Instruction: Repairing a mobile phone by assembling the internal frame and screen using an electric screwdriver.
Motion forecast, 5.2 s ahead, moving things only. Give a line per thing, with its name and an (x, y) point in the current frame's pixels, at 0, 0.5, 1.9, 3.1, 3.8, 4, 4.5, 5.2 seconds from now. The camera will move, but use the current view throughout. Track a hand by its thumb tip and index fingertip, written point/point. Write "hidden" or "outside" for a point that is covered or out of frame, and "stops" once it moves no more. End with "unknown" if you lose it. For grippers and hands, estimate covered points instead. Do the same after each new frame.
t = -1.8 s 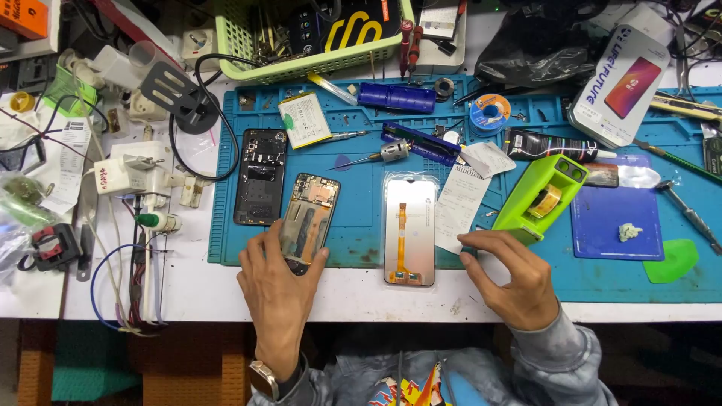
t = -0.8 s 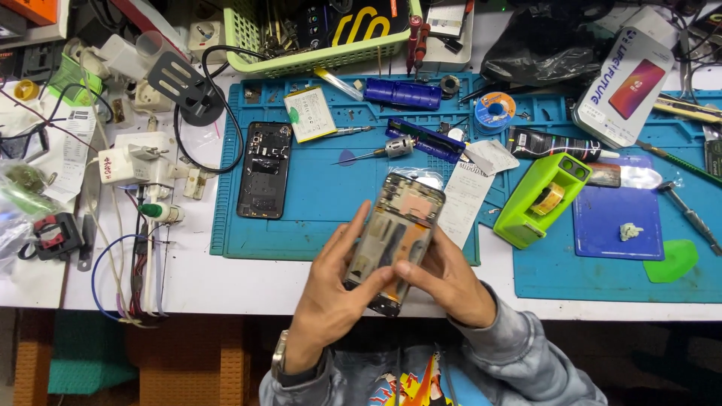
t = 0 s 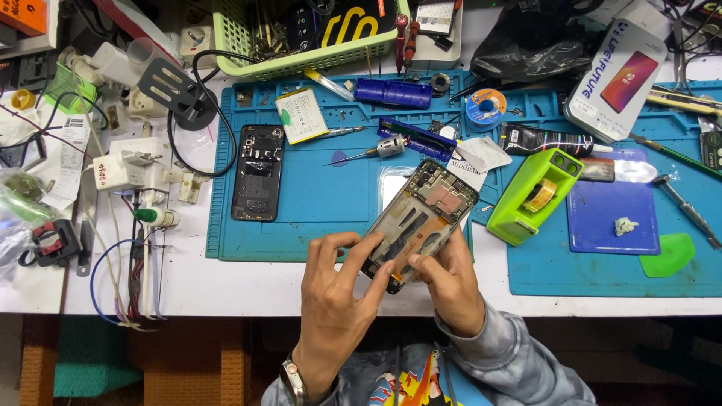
phone internal frame: (417, 223) (422, 223) (438, 229) (439, 225) (426, 230) stops
left hand: (388, 262)/(377, 233) (387, 250)/(386, 243) (405, 274)/(414, 268) (426, 294)/(426, 280) (405, 261)/(410, 234) (412, 266)/(413, 235) (421, 265)/(420, 230) (427, 272)/(428, 232)
right hand: (416, 253)/(422, 215) (422, 251)/(430, 213) (427, 268)/(452, 212) (428, 247)/(446, 203) (424, 252)/(464, 208) (436, 255)/(449, 207) (440, 249)/(448, 208) (427, 261)/(438, 215)

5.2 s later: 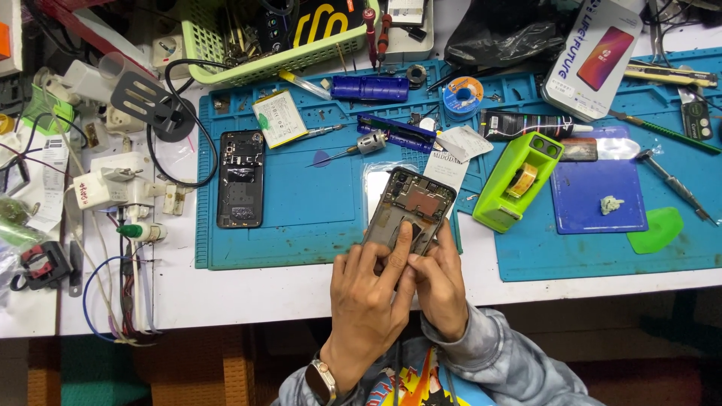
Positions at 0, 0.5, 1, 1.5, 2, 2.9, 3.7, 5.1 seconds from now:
phone internal frame: (406, 224) (399, 247) (473, 240) (461, 250) (454, 251) (397, 264) (401, 252) (390, 259)
left hand: (410, 266)/(407, 226) (372, 270)/(404, 235) (448, 266)/(432, 214) (442, 288)/(438, 240) (434, 283)/(420, 270) (398, 247)/(398, 237) (386, 260)/(390, 245) (392, 248)/(391, 231)
right hand: (412, 254)/(420, 207) (381, 264)/(398, 215) (467, 244)/(481, 201) (475, 250)/(473, 215) (474, 252)/(467, 228) (391, 302)/(398, 235) (415, 267)/(408, 221) (388, 299)/(392, 233)

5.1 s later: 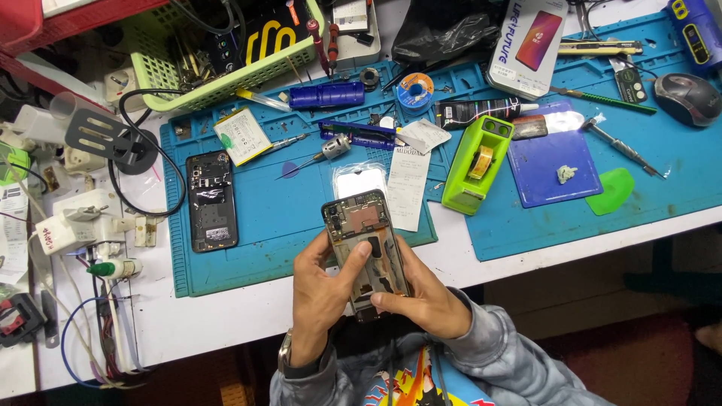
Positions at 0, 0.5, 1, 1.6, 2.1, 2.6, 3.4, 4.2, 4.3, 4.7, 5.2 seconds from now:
phone internal frame: (367, 255) (364, 251) (360, 253) (361, 252) (363, 251) (362, 251) (340, 260) (359, 227) (375, 218) (353, 221) (401, 210)
left hand: (367, 243)/(364, 227) (359, 239)/(359, 226) (353, 236)/(353, 224) (370, 250)/(369, 243) (373, 250)/(370, 239) (371, 252)/(368, 241) (350, 249)/(340, 236) (281, 265)/(273, 243) (264, 261)/(272, 267) (321, 250)/(335, 233) (405, 256)/(395, 256)
right hand: (370, 294)/(367, 230) (367, 274)/(363, 233) (368, 273)/(362, 230) (373, 268)/(360, 231) (375, 265)/(360, 231) (367, 281)/(359, 239) (354, 277)/(338, 246) (368, 235)/(353, 213) (384, 227)/(373, 201) (368, 226)/(348, 208) (397, 221)/(427, 202)

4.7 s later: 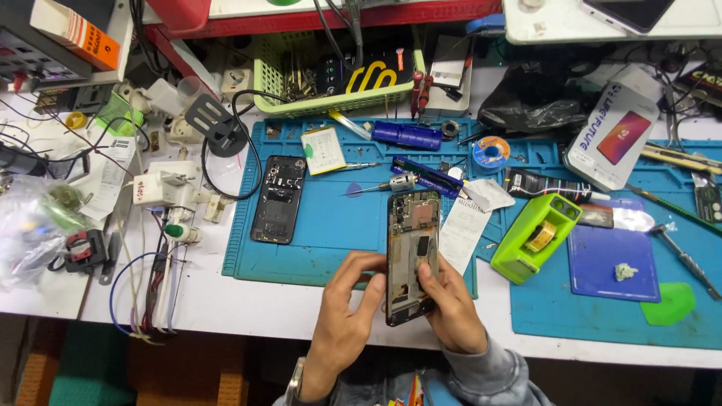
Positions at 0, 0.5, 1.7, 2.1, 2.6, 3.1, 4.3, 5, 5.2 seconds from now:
phone internal frame: (412, 257) (463, 260) (446, 287) (471, 315) (463, 280) (497, 257) (473, 228) (491, 303) (494, 315)
left hand: (382, 275)/(394, 263) (460, 305)/(452, 303) (421, 297)/(414, 271) (437, 323)/(429, 299) (434, 310)/(429, 266) (381, 204)/(379, 178) (450, 211)/(455, 201) (451, 283)/(449, 267) (457, 302)/(451, 282)
right hand: (423, 265)/(405, 242) (454, 269)/(487, 260) (461, 296)/(446, 270) (480, 333)/(464, 302) (465, 287)/(447, 271) (507, 257)/(470, 231) (474, 226)/(457, 222) (495, 310)/(461, 296) (510, 326)/(471, 320)

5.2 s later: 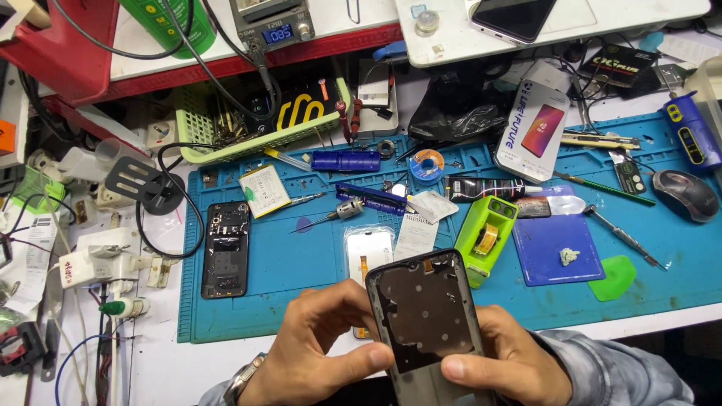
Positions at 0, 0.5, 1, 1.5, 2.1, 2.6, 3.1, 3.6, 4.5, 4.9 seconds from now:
phone internal frame: (432, 350) (498, 327) (657, 274) (704, 292) (621, 243) (439, 178) (395, 162) (433, 115) (427, 132) (422, 136)
blue electric screwdriver: (692, 133) (692, 133) (692, 133) outside (708, 176) (337, 224) (316, 237) (328, 247) (329, 240) (331, 239)
left hand: (390, 348)/(386, 323) (468, 312)/(459, 297) (715, 160)/(699, 149) outside/(693, 100) (682, 180)/(635, 183) (346, 226)/(344, 226) (337, 244)/(318, 221) (339, 253)/(335, 232) (338, 246)/(338, 230) (339, 244)/(339, 240)
right hand: (448, 357)/(415, 355) (506, 334)/(465, 324) (665, 276)/(641, 259) (717, 295)/(690, 276) (634, 242)/(605, 228) (448, 181)/(423, 162) (388, 179)/(375, 147) (418, 141)/(411, 99) (402, 157)/(388, 120) (391, 157)/(374, 126)

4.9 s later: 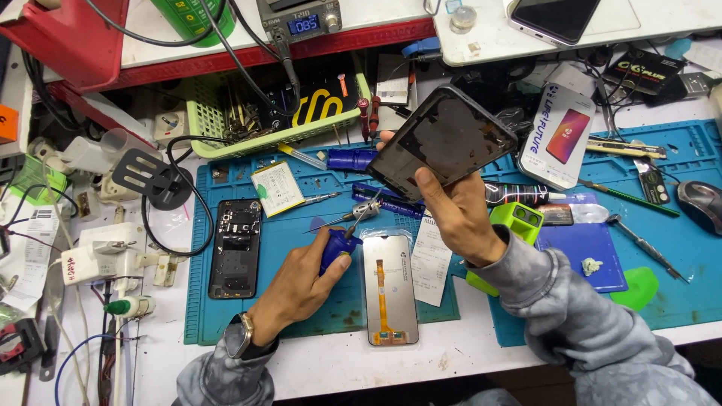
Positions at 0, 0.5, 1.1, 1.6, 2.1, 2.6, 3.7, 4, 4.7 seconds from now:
phone internal frame: (442, 145) (439, 156) (433, 160) (424, 165) (421, 169) (425, 161) (428, 149) (418, 163) (473, 122)
blue electric screwdriver: (336, 249) (337, 250) (335, 251) (335, 250) (334, 250) (332, 251) (332, 252) (330, 251) (314, 256)
left hand: (344, 254)/(343, 248) (345, 255)/(345, 251) (344, 255)/(343, 254) (344, 254)/(342, 252) (344, 255)/(342, 253) (342, 253)/(339, 251) (343, 255)/(342, 250) (342, 253)/(340, 250) (330, 268)/(325, 235)
right hand: (407, 168)/(390, 133) (401, 175)/(387, 139) (401, 177)/(386, 140) (404, 182)/(382, 150) (402, 182)/(377, 155) (409, 180)/(391, 149) (397, 176)/(382, 143) (391, 179)/(375, 147) (459, 157)/(458, 102)

